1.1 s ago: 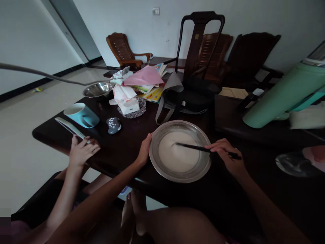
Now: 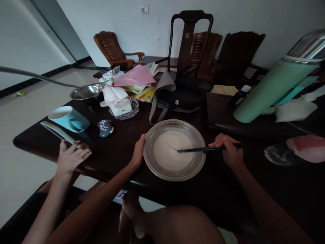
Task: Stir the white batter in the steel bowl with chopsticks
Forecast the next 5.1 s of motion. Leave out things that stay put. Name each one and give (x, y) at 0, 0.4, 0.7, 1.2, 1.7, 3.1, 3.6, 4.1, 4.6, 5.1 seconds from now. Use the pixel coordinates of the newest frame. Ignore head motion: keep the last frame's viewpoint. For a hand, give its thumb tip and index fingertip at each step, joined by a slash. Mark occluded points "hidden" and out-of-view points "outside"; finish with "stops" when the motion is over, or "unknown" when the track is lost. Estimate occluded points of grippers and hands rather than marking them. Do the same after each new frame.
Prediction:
black chopsticks: (209, 148) (207, 151) (209, 150) (202, 147) (208, 150) (200, 152) (209, 143) (204, 151) (208, 146) (201, 153)
left hand: (66, 140)/(82, 140) (63, 139)/(81, 138) (134, 133)/(144, 134) (145, 133)/(154, 133) (146, 133)/(155, 133) unknown
right hand: (220, 139)/(213, 150) (218, 140)/(211, 150) (222, 139)/(214, 149) (213, 142)/(207, 149) (219, 140)/(211, 150) (212, 144)/(207, 151) (216, 139)/(210, 146) (215, 141)/(209, 149) (216, 140)/(210, 148) (212, 143)/(208, 151)

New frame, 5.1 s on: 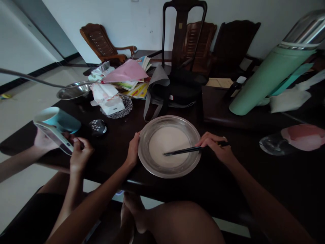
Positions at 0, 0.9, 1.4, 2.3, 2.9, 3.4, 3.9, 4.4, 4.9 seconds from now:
black chopsticks: (196, 149) (205, 142) (196, 144) (197, 149) (201, 147) (202, 140) (198, 149) (203, 140) (199, 148)
right hand: (207, 138)/(203, 146) (213, 133)/(208, 142) (208, 136)/(204, 144) (209, 136)/(205, 146) (211, 135)/(206, 145) (211, 134)/(206, 142) (209, 136)/(205, 146) (212, 134)/(207, 143) (209, 136)/(206, 145)

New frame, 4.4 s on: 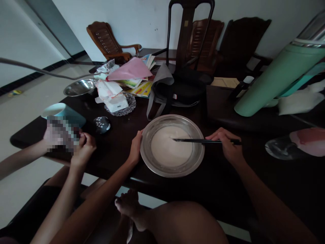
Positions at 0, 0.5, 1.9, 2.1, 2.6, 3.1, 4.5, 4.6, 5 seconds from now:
black chopsticks: (207, 141) (202, 148) (202, 143) (206, 148) (205, 144) hidden (202, 146) (209, 143) (209, 146)
left hand: (141, 130)/(151, 128) (141, 130)/(151, 128) (101, 105)/(112, 103) (107, 107)/(110, 99) (106, 107)/(110, 98) (111, 108)/(113, 100) (115, 109)/(110, 100) (114, 108)/(111, 101) (115, 107)/(113, 103)

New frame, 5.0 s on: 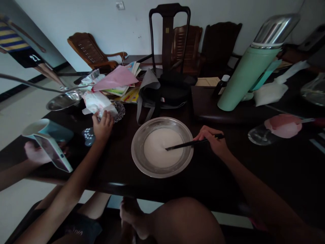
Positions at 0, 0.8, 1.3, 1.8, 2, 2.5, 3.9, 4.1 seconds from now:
black chopsticks: (195, 142) (187, 144) (196, 140) (188, 145) (196, 141) (188, 143) (188, 141) (188, 146)
left hand: (102, 116)/(99, 113) (132, 134)/(138, 131) (132, 135)/(138, 133) (102, 116)/(99, 111) (100, 116)/(98, 110) (102, 113)/(104, 107) (132, 135)/(139, 133) (132, 135)/(139, 132)

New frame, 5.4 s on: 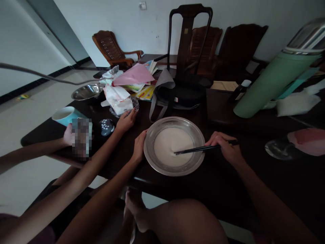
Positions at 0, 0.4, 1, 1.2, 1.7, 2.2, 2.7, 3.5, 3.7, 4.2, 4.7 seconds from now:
black chopsticks: (206, 148) (200, 145) (205, 147) (207, 142) (199, 148) (208, 143) (203, 142) (209, 144) (206, 145) (207, 147) (207, 142)
smartphone in a light case: (82, 138) (82, 138) (82, 138) (82, 138) (82, 138) (82, 138) (82, 138) (101, 140) (101, 142) (132, 134) (127, 131)
left hand: (146, 129)/(152, 126) (146, 130)/(152, 127) (146, 130)/(152, 130) (146, 130)/(152, 131) (145, 131)/(152, 131) (146, 131)/(152, 131) (145, 131)/(152, 130) (110, 146)/(94, 135) (107, 151)/(92, 139) (141, 138)/(124, 128) (133, 142)/(132, 134)

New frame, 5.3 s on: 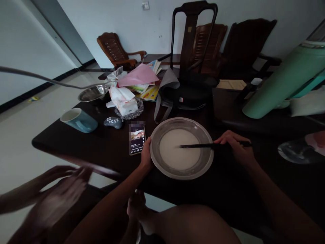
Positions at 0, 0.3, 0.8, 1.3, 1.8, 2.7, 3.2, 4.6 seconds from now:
black chopsticks: (215, 145) (215, 143) (209, 147) (216, 146) (208, 144) (207, 149) (214, 144) (208, 149)
right hand: (224, 137)/(222, 147) (223, 137)/(219, 146) (219, 140)/(215, 147) (224, 136)/(220, 146) (218, 141)/(215, 147) (218, 141)/(215, 148) (222, 137)/(218, 146) (219, 141)/(215, 148)

